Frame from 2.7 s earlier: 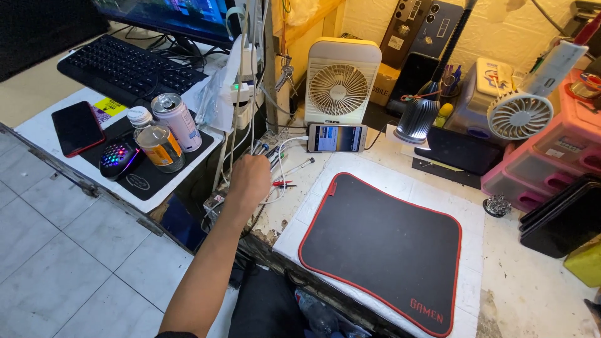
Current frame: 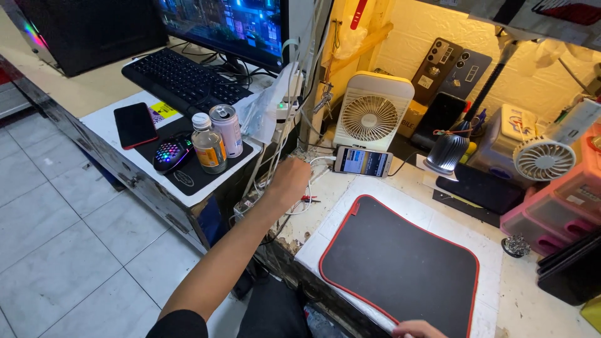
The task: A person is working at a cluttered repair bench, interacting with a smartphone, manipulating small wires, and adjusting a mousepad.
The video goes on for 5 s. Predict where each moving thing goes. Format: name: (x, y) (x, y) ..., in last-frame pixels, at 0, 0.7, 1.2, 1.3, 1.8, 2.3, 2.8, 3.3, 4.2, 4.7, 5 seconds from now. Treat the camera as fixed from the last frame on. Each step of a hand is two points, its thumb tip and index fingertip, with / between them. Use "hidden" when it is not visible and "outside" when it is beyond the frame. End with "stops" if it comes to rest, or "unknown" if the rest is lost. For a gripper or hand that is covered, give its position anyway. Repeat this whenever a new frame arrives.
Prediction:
grey cable with red and black alligator clips: (306, 199) (272, 209) (262, 219) (252, 257) (209, 262) (254, 228) (260, 226) (248, 202) (239, 217) stops
left hand: (293, 177)/(298, 185) (280, 240)/(281, 230) (251, 245)/(257, 241) (230, 260)/(234, 260) (215, 302)/(213, 296) (266, 228)/(251, 231) (266, 223)/(250, 243) (259, 188)/(243, 220) (241, 224)/(229, 238) (243, 231)/(234, 233) (237, 227)/(228, 237)
right hand: outside/(393, 332) (296, 231)/(293, 222) (302, 217)/(299, 211) (297, 215)/(302, 213) (306, 213)/(306, 205) (308, 218)/(305, 214) (310, 219)/(306, 215) (311, 220)/(307, 217) (311, 221)/(308, 220) (315, 216)/(309, 218) (316, 217)/(311, 217)

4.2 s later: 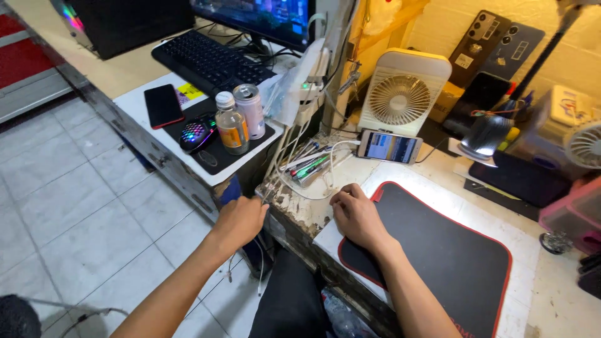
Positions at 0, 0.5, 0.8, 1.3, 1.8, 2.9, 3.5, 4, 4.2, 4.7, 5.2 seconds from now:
grey cable with red and black alligator clips: (264, 199) (268, 203) (266, 202) (266, 202) (269, 205) (266, 212) stops
left hand: (265, 206)/(253, 219) (267, 213)/(258, 215) (261, 209)/(252, 219) (260, 206)/(252, 214) (268, 197)/(252, 212) (374, 197)/(375, 197) (360, 273)/(364, 225) (355, 257)/(365, 227) (354, 255)/(365, 224) stops
right hand: (335, 206)/(333, 205) (339, 202)/(334, 204) (341, 203)/(335, 203) (340, 204)/(334, 204) (340, 202)/(335, 201) (422, 270)/(426, 236) (368, 214)/(380, 191) (370, 249)/(370, 223) (446, 251)/(463, 229) (484, 240)/(511, 231) (514, 212)/(504, 218)

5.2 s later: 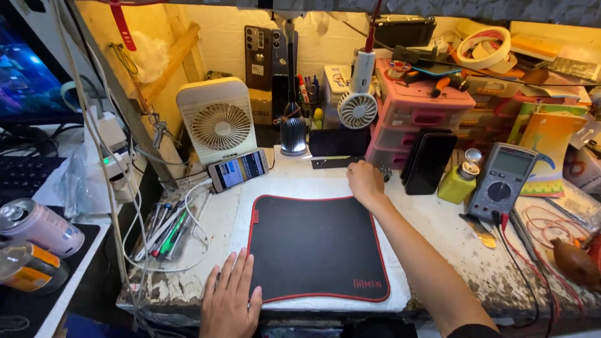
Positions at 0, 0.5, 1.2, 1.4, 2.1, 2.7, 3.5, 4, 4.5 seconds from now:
right hand: (352, 169)/(350, 177) (349, 172)/(345, 173) (382, 156)/(382, 158) (389, 165)/(385, 166) (378, 159)/(387, 169) (357, 226)/(369, 200) (411, 232)/(395, 216) (345, 332)/(331, 296) (490, 295)/(496, 284)

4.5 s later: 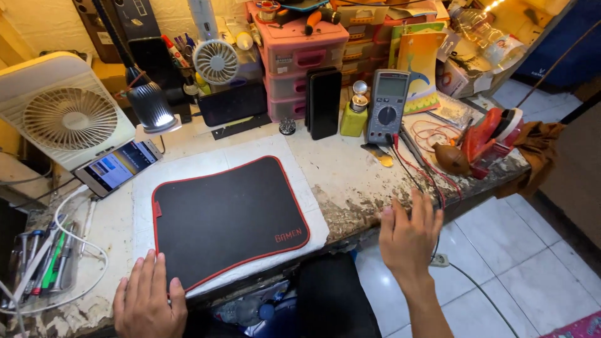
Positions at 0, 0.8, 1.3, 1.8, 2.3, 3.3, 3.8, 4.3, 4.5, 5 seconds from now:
flat black strip with orange tip: (377, 154) (377, 154) (377, 154) (377, 154) (370, 172) (362, 220) (352, 234) (236, 277) (234, 276) (230, 276)
right hand: (388, 211)/(393, 201) (393, 173)/(391, 170) (368, 201)/(369, 189) (361, 198)/(364, 179) (357, 202)/(362, 187) (382, 226)/(379, 217) (335, 229)/(331, 225) (382, 155)/(376, 151) (375, 147)/(370, 142) (333, 171)/(329, 175)

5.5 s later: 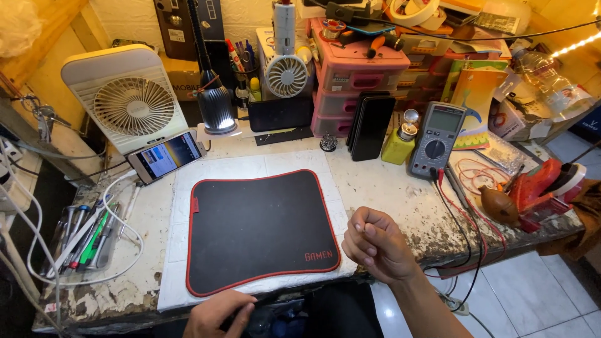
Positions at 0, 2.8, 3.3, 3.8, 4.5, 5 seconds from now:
right hand: (363, 228)/(358, 234) (364, 238)/(363, 244) (273, 314)/(273, 317) (273, 303)/(259, 299) (280, 260)/(271, 265) (277, 264)/(270, 273)

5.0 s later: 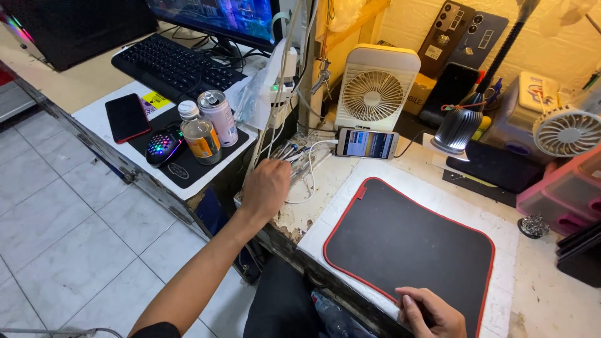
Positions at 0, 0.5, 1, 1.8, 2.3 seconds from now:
left hand: (286, 171)/(284, 180) (294, 178)/(296, 186) (285, 170)/(282, 179) (286, 170)/(290, 183) (281, 176)/(287, 188)

